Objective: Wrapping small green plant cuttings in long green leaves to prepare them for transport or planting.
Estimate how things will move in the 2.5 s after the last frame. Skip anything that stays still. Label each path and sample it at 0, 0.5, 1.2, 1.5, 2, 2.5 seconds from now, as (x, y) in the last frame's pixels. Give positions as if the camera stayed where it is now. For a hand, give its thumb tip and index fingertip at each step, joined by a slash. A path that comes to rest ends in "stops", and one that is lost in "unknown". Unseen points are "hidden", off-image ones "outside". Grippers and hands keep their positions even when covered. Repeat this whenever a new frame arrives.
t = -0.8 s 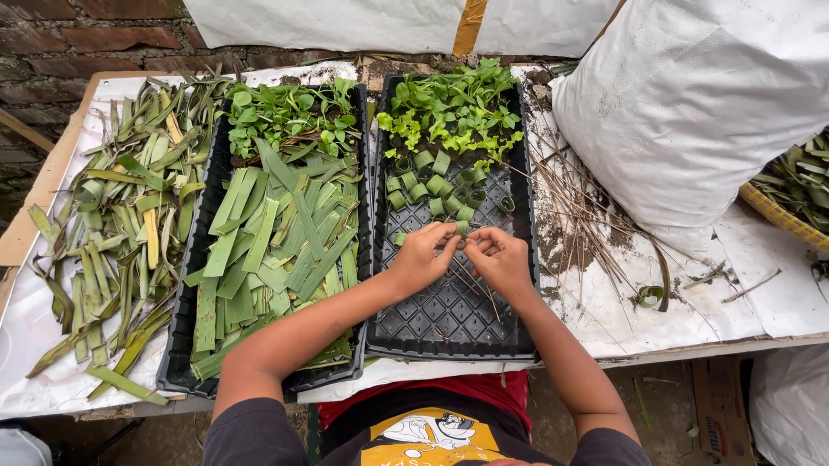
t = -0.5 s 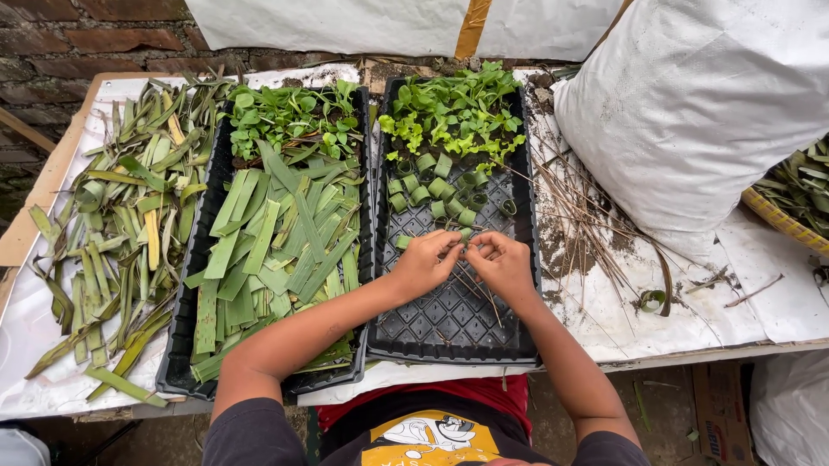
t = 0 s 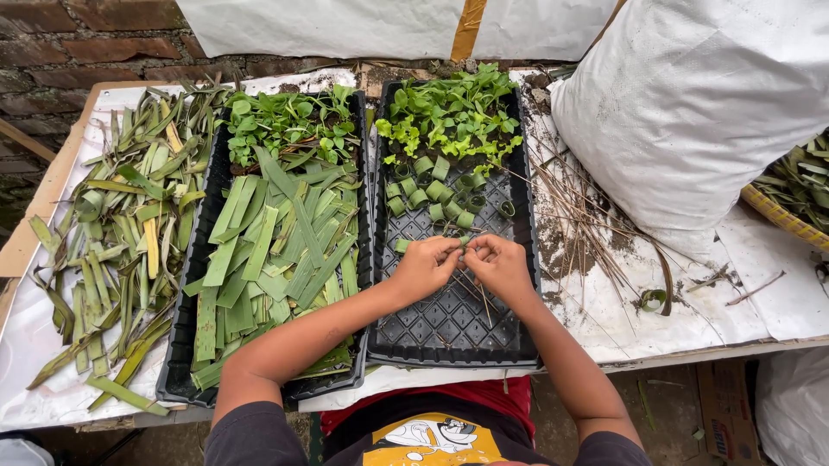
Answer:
left hand: (455, 252)/(464, 245) (456, 251)/(466, 246) (457, 238)/(462, 229) (457, 241)/(463, 232) (456, 242)/(462, 233) (461, 250)/(469, 242)
right hand: (468, 255)/(467, 250) (466, 252)/(464, 247) (473, 236)/(472, 230) (472, 235)/(472, 234) (471, 237)/(470, 239) (476, 245)/(470, 246)

